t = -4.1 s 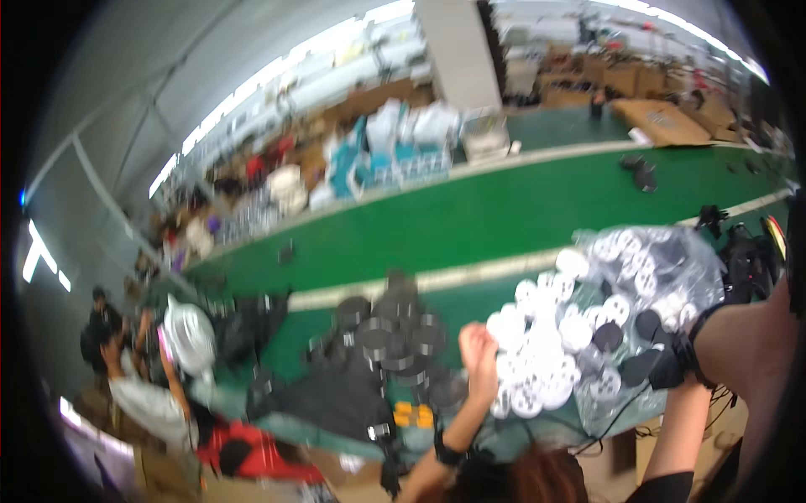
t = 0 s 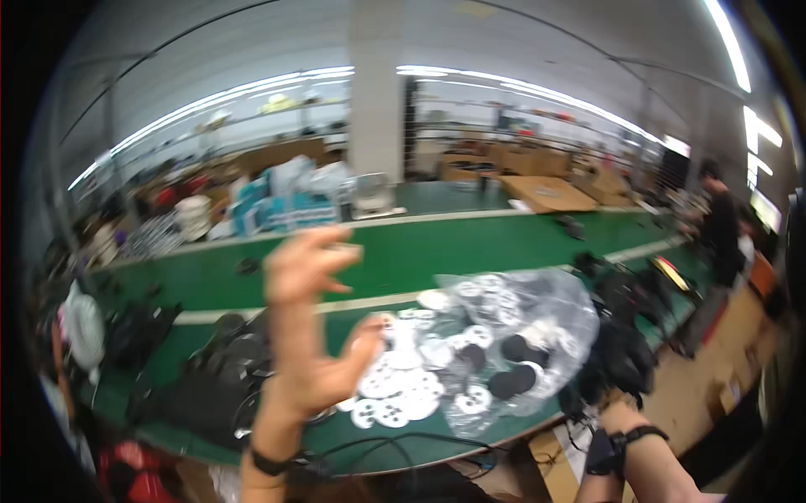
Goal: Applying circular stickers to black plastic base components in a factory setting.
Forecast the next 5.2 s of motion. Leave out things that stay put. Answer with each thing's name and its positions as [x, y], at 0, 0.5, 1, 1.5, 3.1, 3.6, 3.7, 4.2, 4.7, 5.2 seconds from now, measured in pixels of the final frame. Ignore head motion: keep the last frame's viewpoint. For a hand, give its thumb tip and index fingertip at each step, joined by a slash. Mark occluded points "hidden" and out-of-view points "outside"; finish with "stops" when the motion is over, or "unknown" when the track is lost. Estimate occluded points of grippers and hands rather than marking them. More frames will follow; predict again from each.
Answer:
black round plastic base: [248, 265] [248, 265] [248, 265] [270, 269] [394, 252] stops
left hand: [363, 324]/[329, 238] [314, 328]/[303, 342] [333, 340]/[321, 352] [334, 337]/[332, 358] [375, 372]/[367, 350] [391, 418]/[396, 382] [386, 406]/[393, 380] [391, 396]/[397, 375] [392, 395]/[398, 376] [391, 376]/[389, 354]

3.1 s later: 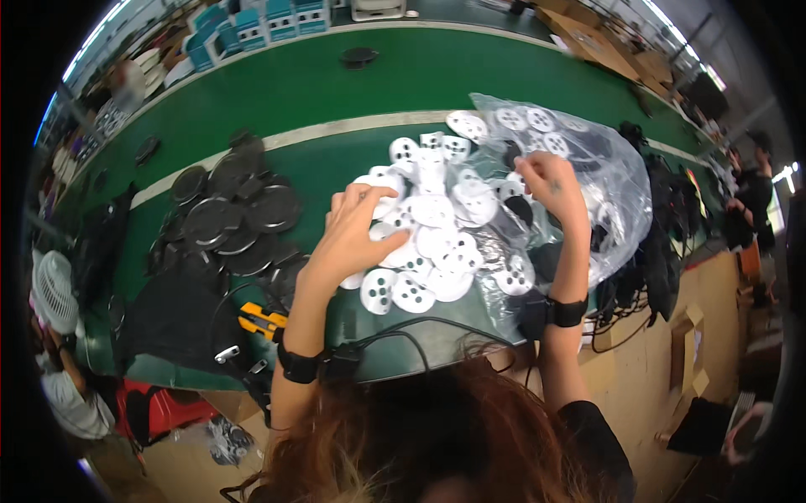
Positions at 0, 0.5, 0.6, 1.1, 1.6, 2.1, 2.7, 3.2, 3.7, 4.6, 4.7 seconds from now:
left hand: [404, 232]/[394, 198] [418, 291]/[428, 242] [412, 273]/[424, 240] [422, 264]/[433, 236] [425, 264]/[436, 240] [427, 238]/[427, 207] [391, 209]/[378, 231] [384, 207]/[368, 226] [383, 207]/[369, 227] [426, 210]/[430, 192] [428, 211]/[430, 193]
right hand: [518, 169]/[524, 175] [490, 233]/[495, 199] [491, 215]/[495, 194] [503, 184]/[508, 190] [518, 176]/[523, 177] [522, 166]/[524, 167] [510, 170]/[517, 176] [507, 187]/[511, 179] [517, 180]/[523, 168] [450, 238]/[457, 176] [474, 223]/[471, 162]

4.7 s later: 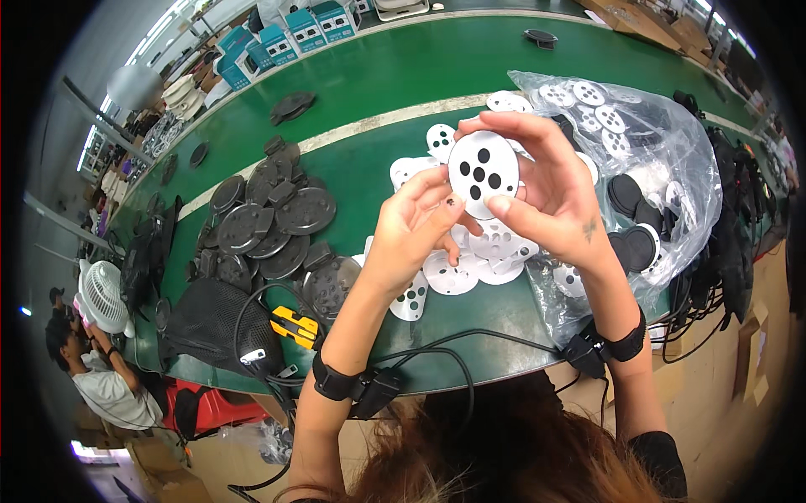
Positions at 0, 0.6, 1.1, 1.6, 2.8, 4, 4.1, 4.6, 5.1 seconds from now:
black round adhesive pad: [484, 174] [463, 169] [452, 173] [448, 172] [451, 171] [484, 151] [491, 152] [497, 131] [515, 127]
smoky translucent plastic base: [305, 210] [305, 210] [305, 210] [305, 210] [305, 210] [305, 210] [305, 210] [305, 210] [298, 194]
left hand: [454, 192]/[459, 173] [444, 191]/[456, 182] [448, 206]/[451, 190] [450, 207]/[449, 193] [449, 199]/[450, 186] [449, 193]/[468, 179] [463, 191]/[482, 179] [482, 232]/[490, 221] [298, 190]/[297, 179]
right hand: [502, 196]/[489, 122] [476, 199]/[479, 175] [472, 208]/[478, 193] [472, 209]/[475, 193] [473, 197]/[478, 189] [480, 190]/[494, 105] [490, 183]/[499, 104] [514, 141]/[499, 117] [535, 139]/[511, 103]

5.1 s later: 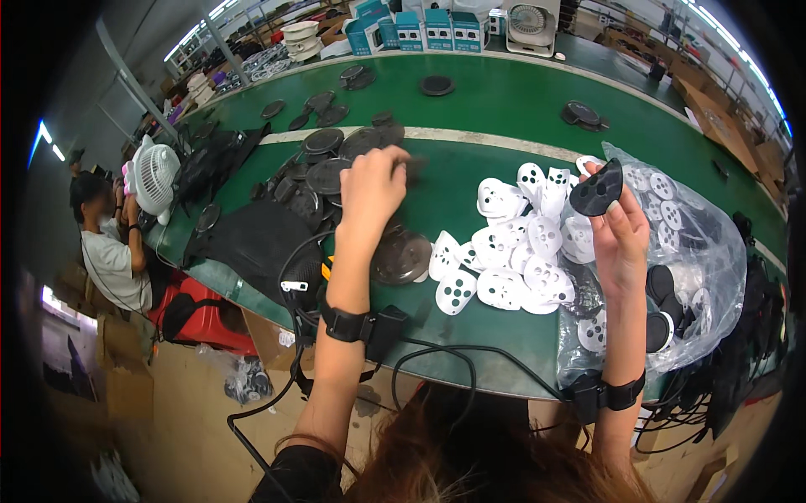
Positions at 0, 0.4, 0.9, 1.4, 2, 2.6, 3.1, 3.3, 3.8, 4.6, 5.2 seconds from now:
black round adhesive pad: [597, 190] [591, 206] [598, 202] [563, 265] [544, 270] [541, 275] [540, 270] [540, 270] [536, 259] [535, 230] [544, 237]
smoky translucent plastic base: [398, 169] [476, 165] [509, 189] [513, 262] [506, 271] [509, 277] [510, 274] [511, 274] [512, 266] [529, 227] [542, 238]
left hand: [399, 165]/[400, 156] [459, 179]/[468, 140] [471, 159]/[502, 156] [510, 193]/[537, 220] [520, 187]/[548, 236] [525, 201]/[548, 249] [524, 197]/[548, 244] [525, 198]/[547, 244] [517, 190]/[543, 230] [494, 161]/[541, 182] [527, 239]/[531, 208]
right hand: [610, 204]/[600, 170] [606, 224]/[589, 187] [609, 211]/[603, 192] [582, 259]/[575, 239] [563, 263]/[559, 251] [559, 266]/[553, 255] [555, 262]/[550, 251] [555, 262]/[550, 251] [550, 253]/[548, 243] [519, 253]/[543, 195] [563, 226]/[576, 251]

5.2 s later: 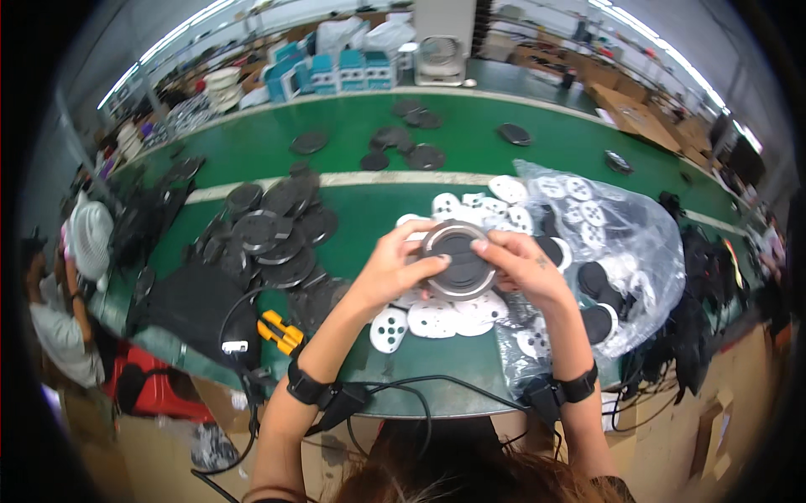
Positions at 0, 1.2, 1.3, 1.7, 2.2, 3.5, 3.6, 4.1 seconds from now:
black round adhesive pad: [458, 259] [423, 201] [419, 208] [608, 139] stops
smoky translucent plastic base: [457, 260] [422, 201] [418, 208] [607, 140] stops
white perforated backing paper: hidden hidden hidden hidden [489, 209] [454, 254] [456, 249] [450, 254]
left hand: [445, 263]/[445, 233] [379, 208]/[397, 211] [380, 209]/[398, 213] [379, 210]/[396, 214] [390, 214]/[402, 218] [436, 262]/[442, 249] [438, 272]/[445, 250] [438, 258]/[437, 252]
right hand: [479, 244]/[496, 264] [412, 172]/[422, 190] [406, 175]/[417, 190] [395, 149]/[391, 168] [484, 229]/[493, 225] [463, 266]/[457, 252] [467, 257]/[462, 247] [454, 265]/[460, 260]

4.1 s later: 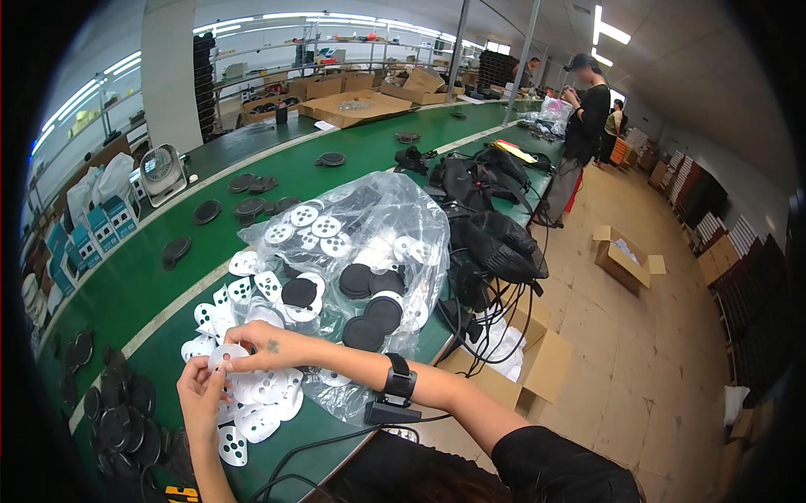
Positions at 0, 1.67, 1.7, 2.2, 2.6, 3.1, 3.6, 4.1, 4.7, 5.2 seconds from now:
white perforated backing paper: [227, 358] [234, 378] [234, 379] [236, 378] [223, 355] [228, 371] [245, 369] hidden hidden hidden
black round pad with white backing: hidden hidden hidden hidden hidden hidden hidden hidden [300, 284] [234, 343]
left hand: [221, 368]/[220, 362] [206, 368]/[231, 362] [208, 368]/[233, 362] [208, 372]/[230, 372] [218, 365]/[224, 355] [229, 371]/[232, 370] [241, 377]/[249, 374] [204, 368]/[202, 359] [188, 371]/[183, 350] [214, 360]/[228, 355]
right hand: [231, 366]/[238, 357] [221, 366]/[236, 386] [222, 369]/[236, 388] [225, 365]/[236, 388] [227, 369]/[231, 367] [224, 361]/[234, 382] [236, 355]/[250, 375] [275, 266]/[270, 260] [301, 291]/[300, 265] [251, 346]/[251, 338]

